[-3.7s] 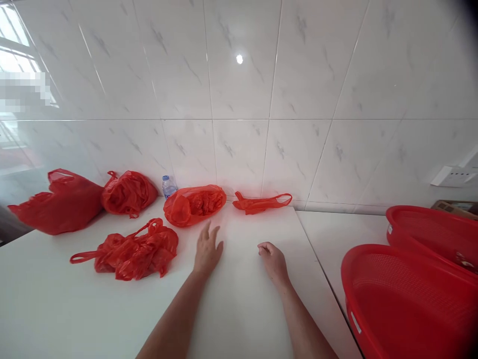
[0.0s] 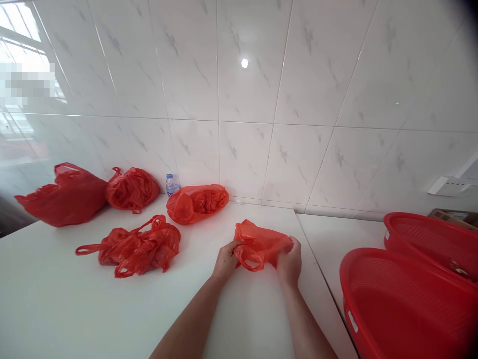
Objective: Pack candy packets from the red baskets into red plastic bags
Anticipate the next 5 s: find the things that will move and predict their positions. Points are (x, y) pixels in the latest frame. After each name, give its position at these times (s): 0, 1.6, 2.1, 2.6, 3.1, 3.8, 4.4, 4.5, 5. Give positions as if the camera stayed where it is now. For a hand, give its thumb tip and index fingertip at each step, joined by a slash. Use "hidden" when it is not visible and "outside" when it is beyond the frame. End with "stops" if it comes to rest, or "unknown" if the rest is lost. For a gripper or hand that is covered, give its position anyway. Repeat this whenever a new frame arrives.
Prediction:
red plastic bag with loop handles: (260, 245) (245, 252) (242, 259) (245, 262) (247, 268) (249, 274) (246, 267) stops
left hand: (244, 251)/(244, 249) (198, 230)/(193, 221) (242, 256)/(245, 249) unknown
right hand: (281, 245)/(288, 237) (258, 253)/(256, 255) (252, 254)/(251, 265) (258, 251)/(260, 259) (260, 258)/(258, 258) (260, 254)/(259, 259) (249, 264)/(248, 253) (251, 265)/(248, 249) (255, 259)/(254, 261)

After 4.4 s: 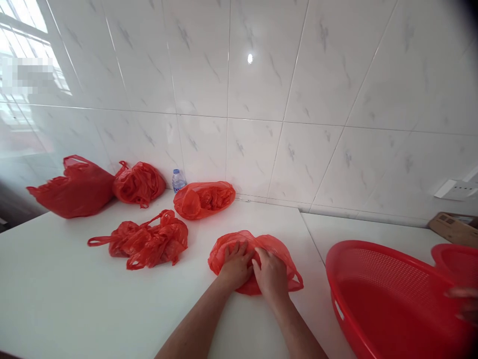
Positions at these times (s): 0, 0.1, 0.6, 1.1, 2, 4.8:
red plastic bag with loop handles: (254, 262) (254, 264) (253, 265) (255, 266) (255, 273) (269, 261)
left hand: (254, 264)/(256, 251) (254, 265)/(256, 250) (258, 274)/(255, 252) (258, 283)/(258, 256) (226, 239)/(223, 230) (233, 243)/(234, 235)
right hand: (258, 259)/(256, 249) (259, 260)/(256, 245) (262, 255)/(261, 257) (267, 250)/(270, 237) (346, 298)/(345, 284) unknown

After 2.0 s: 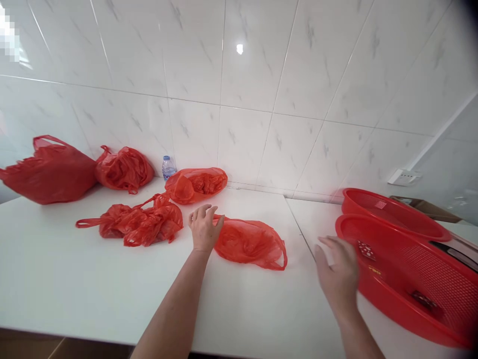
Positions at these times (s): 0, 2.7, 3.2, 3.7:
red plastic bag with loop handles: (248, 242) (260, 233) stops
handful of red and dark candy packets: (366, 250) hidden hidden (341, 258)
left hand: (221, 216)/(218, 209) (227, 219)/(228, 214) stops

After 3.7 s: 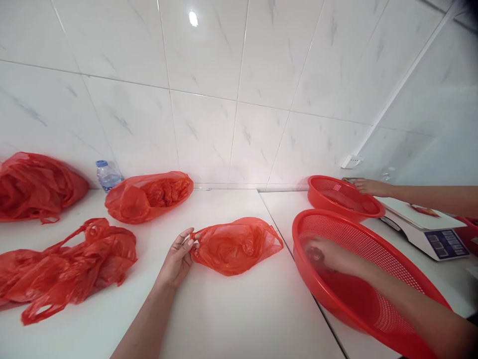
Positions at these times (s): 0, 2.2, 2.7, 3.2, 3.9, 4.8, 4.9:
red perforated plastic basket: (366, 281) (366, 281) (366, 281) (366, 281) (366, 281) (373, 277) (374, 275)
handful of red and dark candy packets: (315, 254) (228, 248) stops
small red and gold candy packet: hidden hidden hidden (320, 244) (235, 231) stops

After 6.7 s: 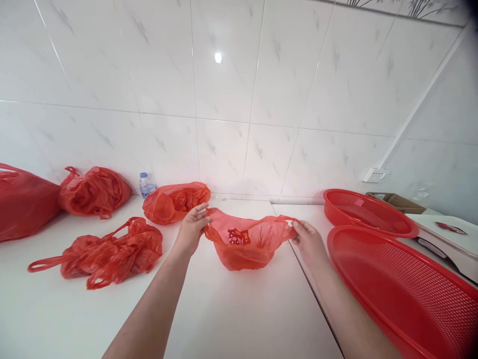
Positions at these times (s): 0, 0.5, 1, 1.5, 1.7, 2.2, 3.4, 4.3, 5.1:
red plastic bag with loop handles: (246, 242) (253, 236) (249, 243) (247, 235) (251, 229) (243, 240) (241, 256) (240, 257) (238, 261)
left hand: (213, 218)/(209, 205) (230, 204)/(228, 181) (202, 216)/(196, 204) (227, 230)/(228, 229) (227, 218)/(228, 219) (223, 236)/(220, 231) (226, 241)/(233, 237) (226, 239)/(227, 236) (226, 239)/(226, 236)
right hand: (293, 223)/(293, 228) (306, 217)/(307, 222) unknown

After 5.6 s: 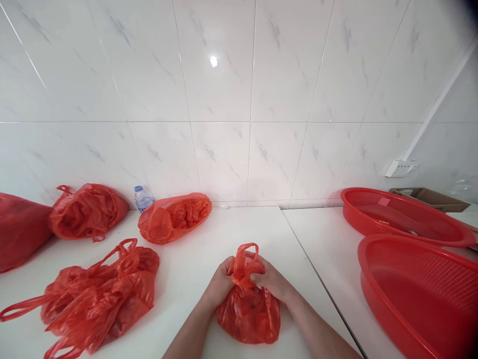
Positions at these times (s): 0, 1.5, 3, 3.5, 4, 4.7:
red plastic bag with loop handles: (249, 307) (251, 304) (253, 296) (247, 274) (247, 273) (236, 288)
left hand: (248, 277)/(245, 270) (245, 271)/(243, 274) (242, 270)/(242, 274) (211, 255)/(214, 256) (208, 251)/(207, 249) (216, 282)/(220, 283)
right hand: (249, 276)/(244, 261) (254, 273)/(248, 263) (262, 263)/(257, 260) (281, 246)/(281, 243) (282, 243)/(278, 245) (251, 269)/(248, 263)

